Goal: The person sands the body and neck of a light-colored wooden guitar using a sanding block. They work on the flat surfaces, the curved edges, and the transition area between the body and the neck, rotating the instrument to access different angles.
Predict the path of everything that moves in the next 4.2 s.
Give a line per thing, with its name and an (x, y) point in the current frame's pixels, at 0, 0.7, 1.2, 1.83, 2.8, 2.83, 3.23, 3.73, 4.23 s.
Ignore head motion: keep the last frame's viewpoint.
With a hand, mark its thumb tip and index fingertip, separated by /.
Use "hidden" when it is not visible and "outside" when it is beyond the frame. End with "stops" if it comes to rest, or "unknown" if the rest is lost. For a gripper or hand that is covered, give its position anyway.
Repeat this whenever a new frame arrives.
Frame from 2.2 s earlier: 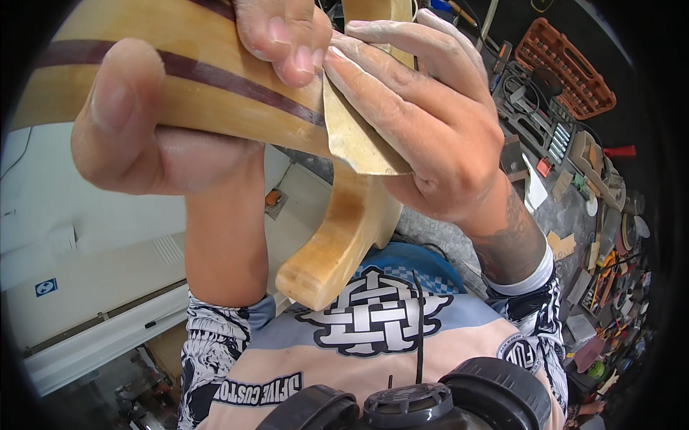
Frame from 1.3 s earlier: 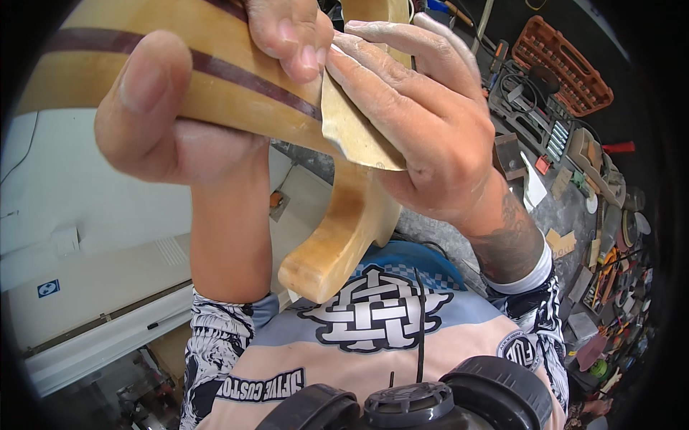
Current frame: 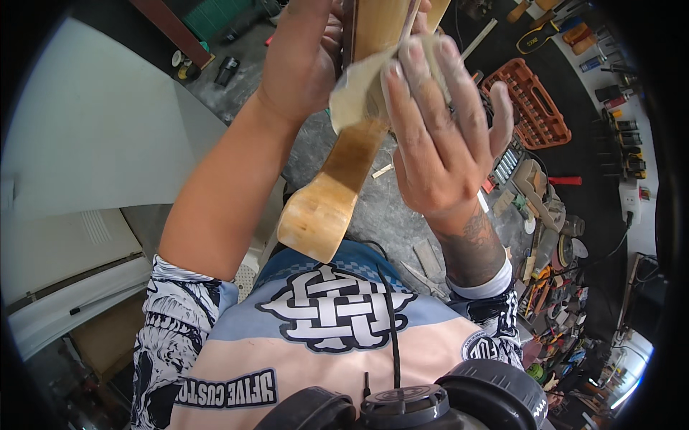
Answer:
light wooden guitar with striped neck: (364, 134) (375, 43) outside (417, 16) (325, 33) (329, 38) (362, 45) (276, 91) (261, 211)
folded beige-gray sandpaper: (364, 91) (348, 84) (301, 8) hidden (471, 185) (465, 191) (427, 272) (381, 327) (413, 228)
right hand: (407, 120)/(389, 85) (393, 112)/(380, 71) (369, 65)/outside unknown

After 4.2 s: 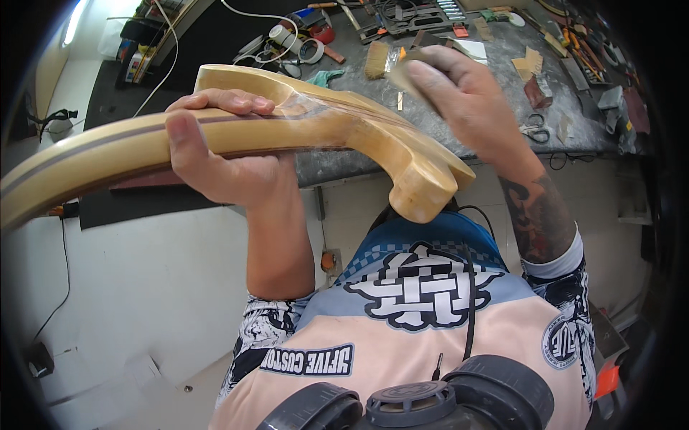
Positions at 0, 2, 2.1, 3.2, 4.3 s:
light wooden guitar with striped neck: (301, 118) (253, 181) (251, 183) (367, 114) (332, 161)
folded beige-gray sandpaper: (407, 82) (330, 199) (328, 200) (460, 86) (354, 157)
left hand: (160, 124)/(206, 99) (175, 285)/(193, 173) (175, 287)/(193, 174) (297, 220)/(309, 125) (331, 239)/(314, 169)
right hand: (412, 73)/(402, 71) (296, 150)/(329, 154) (293, 152)/(326, 155) (471, 88)/(466, 68) (372, 195)/(355, 163)

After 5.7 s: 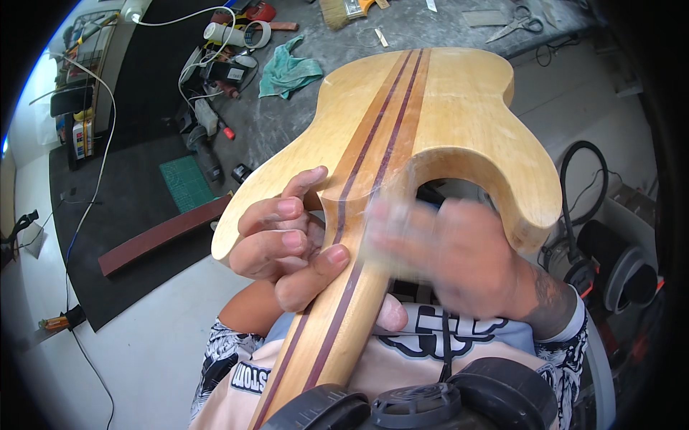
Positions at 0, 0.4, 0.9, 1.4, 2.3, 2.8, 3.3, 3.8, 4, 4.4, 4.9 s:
light wooden guitar with striped neck: (355, 201) (353, 202) (342, 204) (342, 201) (330, 194) (338, 192) (323, 166) (313, 170) (326, 178) (330, 189) (330, 187)
folded beige-gray sandpaper: (382, 228) (370, 246) (391, 206) (362, 245) (354, 224) (348, 228) (356, 191) (353, 196) (355, 217) (365, 243) (366, 248)
left hand: (410, 297)/(349, 259) (361, 244)/(347, 258) (363, 258)/(336, 263) (345, 260)/(329, 262) (403, 301)/(292, 297) (415, 306)/(282, 307) (323, 299)/(271, 310) (325, 294)/(270, 305) (395, 298)/(268, 307) (400, 289)/(271, 304) (292, 294)/(262, 312)
right hand: (430, 258)/(375, 230) (418, 283)/(370, 240) (469, 215)/(402, 180) (429, 274)/(369, 237) (414, 256)/(350, 232) (410, 265)/(344, 226) (426, 251)/(358, 216) (413, 266)/(347, 230) (416, 268)/(350, 238) (438, 270)/(364, 237) (440, 281)/(376, 247)

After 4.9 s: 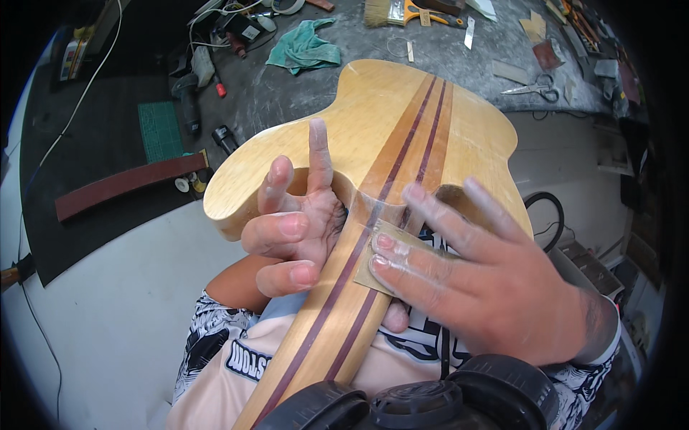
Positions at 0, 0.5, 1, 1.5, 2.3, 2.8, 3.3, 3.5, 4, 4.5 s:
light wooden guitar with striped neck: (384, 202) (385, 207) (388, 207) (394, 205) (387, 205) (393, 190) (390, 200) (390, 201) (388, 200) (389, 183)
folded beige-gray sandpaper: (385, 256) (388, 242) (401, 212) (412, 209) (359, 253) (367, 218) (355, 242) (355, 235) (345, 237) (354, 225)
left hand: (315, 288)/(310, 309) (382, 293)/(252, 291) (407, 323)/(253, 285) (413, 312)/(259, 278) (313, 268)/(303, 272) (317, 260)/(306, 261) (343, 248)/(301, 277) (305, 262)/(299, 275) (341, 255)/(285, 267) (342, 251)/(266, 257)
right hand: (440, 293)/(397, 258) (438, 289)/(402, 258) (443, 281)/(413, 245) (447, 284)/(414, 247) (419, 295)/(378, 262) (421, 284)/(375, 245) (419, 284)/(380, 247) (419, 282)/(379, 245) (420, 272)/(372, 234) (417, 262)/(373, 220)

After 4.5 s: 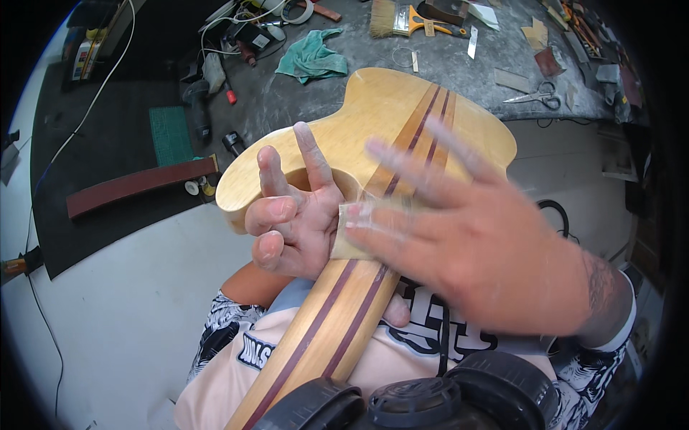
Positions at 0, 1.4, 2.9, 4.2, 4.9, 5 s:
light wooden guitar with striped neck: (385, 190) (390, 178) (435, 123) (479, 145) (476, 180) (469, 177)
folded beige-gray sandpaper: (357, 230) (542, 128) (498, 44) stops
tan sandpaper with barcode: (572, 96) (572, 96) (564, 88) (602, 99) (463, 224) (466, 214)
left hand: (343, 252)/(275, 254) (398, 281)/(360, 189) (499, 207)/(347, 141) (506, 253)/(408, 144) (477, 234)/(326, 213) (416, 246)/(339, 210)
right hand: (413, 264)/(372, 224) (542, 139)/(537, 119) (570, 78)/(573, 75) (588, 104)/(590, 83) (494, 216)/(452, 205) (501, 208)/(460, 192)

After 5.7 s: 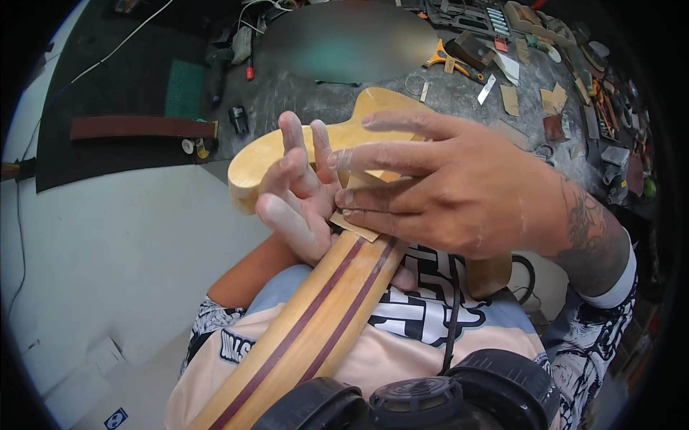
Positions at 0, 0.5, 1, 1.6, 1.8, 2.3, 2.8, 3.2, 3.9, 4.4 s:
light wooden guitar with striped neck: (382, 183) (391, 184) (399, 178) (391, 203) (391, 203) (388, 198) (384, 198) (380, 199) (371, 194) (365, 196)
tan sandpaper with barcode: (357, 218) (390, 153) (530, 166) (397, 234) (380, 230) (393, 199) (359, 249) (377, 214) (376, 217) (392, 204)
left hand: (365, 228)/(237, 201) (419, 258)/(194, 172) (413, 234)/(222, 147) (334, 223)/(288, 187) (327, 230)/(294, 201) (314, 230)/(301, 194) (335, 219)/(276, 186) (338, 226)/(268, 194) (360, 268)/(326, 237) (349, 259)/(326, 239)
right hand: (410, 226)/(366, 209) (459, 148)/(410, 128) (562, 175)/(541, 126) (385, 290)/(396, 255) (363, 274)/(374, 244) (384, 231)/(399, 198) (370, 267)/(374, 240) (375, 251)/(383, 225) (373, 251)/(386, 227) (384, 242)/(391, 220)

